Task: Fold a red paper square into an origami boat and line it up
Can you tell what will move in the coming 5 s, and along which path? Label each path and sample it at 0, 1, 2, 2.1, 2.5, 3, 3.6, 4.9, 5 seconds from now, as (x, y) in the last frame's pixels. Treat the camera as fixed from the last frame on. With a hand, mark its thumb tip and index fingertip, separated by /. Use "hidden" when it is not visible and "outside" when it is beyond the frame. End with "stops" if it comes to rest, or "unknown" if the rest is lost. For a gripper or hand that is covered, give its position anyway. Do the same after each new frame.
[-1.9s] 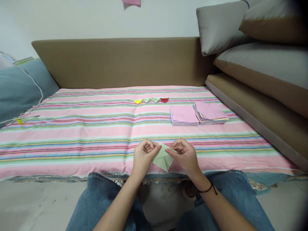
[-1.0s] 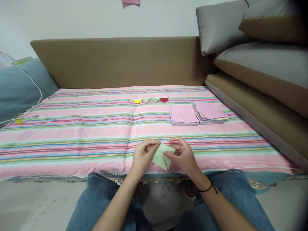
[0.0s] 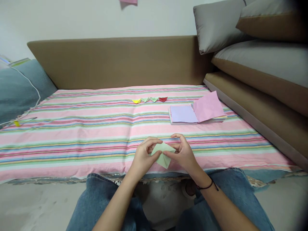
light green folded origami paper: (164, 155) (167, 161) (169, 156) (169, 156) (170, 155) (171, 151) (157, 139) (164, 151) (164, 152)
left hand: (160, 151)/(163, 143) (165, 156)/(169, 146) (168, 153)/(157, 138) (168, 153)/(157, 138) (165, 151)/(158, 136) (159, 146)/(159, 142) (159, 148)/(159, 148) (163, 156)/(165, 151) (160, 150)/(163, 152)
right hand: (165, 151)/(172, 139) (166, 149)/(166, 153) (171, 145)/(172, 150) (171, 145)/(173, 150) (173, 144)/(174, 149) (175, 142)/(176, 146) (165, 150)/(161, 139) (175, 157)/(172, 149) (174, 158)/(171, 150)

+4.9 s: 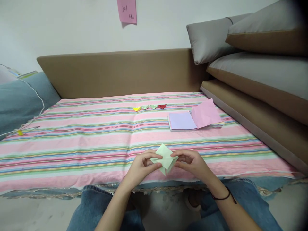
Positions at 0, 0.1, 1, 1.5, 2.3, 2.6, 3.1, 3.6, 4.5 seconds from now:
light green folded origami paper: (164, 158) (164, 160) (165, 166) (164, 167) (164, 166) (165, 175) (167, 165) (168, 165) (170, 165)
left hand: (162, 164)/(164, 159) (160, 158)/(162, 160) (161, 158)/(158, 159) (160, 156)/(156, 161) (159, 154)/(153, 155) (164, 161)/(157, 159) (169, 166)/(163, 156) (169, 164)/(159, 155) (163, 158)/(161, 153)
right hand: (175, 165)/(172, 157) (173, 166)/(171, 157) (169, 159)/(172, 160) (168, 159)/(173, 159) (171, 154)/(174, 150) (167, 163)/(168, 164) (169, 157)/(172, 163) (170, 157)/(170, 162) (171, 155)/(173, 160)

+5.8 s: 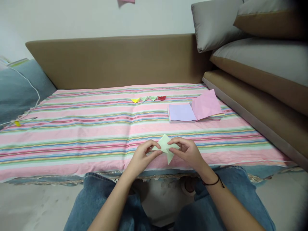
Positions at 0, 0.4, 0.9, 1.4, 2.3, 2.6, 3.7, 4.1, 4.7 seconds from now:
light green folded origami paper: (167, 147) (168, 149) (169, 152) (169, 153) (169, 153) (169, 153) (169, 153) (169, 153) (172, 151)
left hand: (162, 152)/(160, 150) (162, 148)/(159, 150) (167, 154)/(161, 152) (167, 154)/(162, 154) (167, 154)/(161, 155) (167, 154)/(161, 155) (168, 154)/(157, 144) (167, 152)/(156, 144) (165, 150)/(161, 144)

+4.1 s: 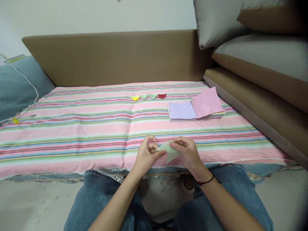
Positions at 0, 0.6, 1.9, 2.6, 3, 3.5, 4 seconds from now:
left hand: (167, 151)/(156, 142) (165, 148)/(161, 142) (169, 154)/(167, 157) (169, 153)/(167, 156) (169, 151)/(166, 153) stops

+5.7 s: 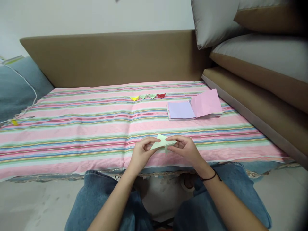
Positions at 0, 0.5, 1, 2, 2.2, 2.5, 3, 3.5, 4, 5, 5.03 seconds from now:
light green folded origami paper: (163, 142) (160, 144) (161, 160) (164, 145) (164, 142) (164, 141) (164, 141) (164, 141) (163, 142) (166, 140) (166, 140)
left hand: (161, 148)/(160, 142) (157, 142)/(155, 139) (163, 151)/(163, 146) (163, 152)/(162, 146) (162, 148)/(160, 146) (162, 147)/(159, 146) (163, 146)/(158, 149) (163, 147)/(157, 149) (163, 146)/(154, 150) (164, 149)/(157, 142) (163, 148)/(157, 143)
right hand: (168, 147)/(167, 140) (172, 147)/(164, 142) (166, 150)/(168, 146) (168, 146)/(167, 144) (167, 147)/(166, 146) (166, 147)/(165, 146) (166, 146)/(165, 146) (166, 146)/(165, 147) (164, 147)/(167, 147) (167, 144)/(171, 145) (167, 144)/(171, 145)

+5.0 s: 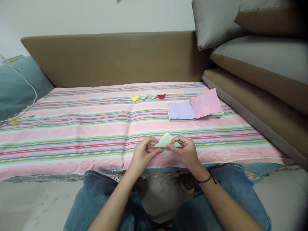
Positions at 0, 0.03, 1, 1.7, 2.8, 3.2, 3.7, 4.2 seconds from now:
light green folded origami paper: (167, 141) (167, 141) (166, 141) (163, 144) (165, 143) (161, 148) (162, 147) (161, 145)
left hand: (164, 149)/(158, 143) (163, 149)/(158, 143) (161, 145)/(151, 141) (164, 150)/(155, 138) (161, 147)/(160, 145) (160, 145)/(153, 139) (161, 147)/(152, 141) (160, 144)/(159, 145)
right hand: (167, 145)/(171, 146) (167, 145)/(171, 146) (167, 145)/(171, 146) (165, 148)/(168, 148) (166, 147)/(169, 148) (163, 151)/(165, 144) (165, 147)/(166, 144) (165, 143)/(162, 142)

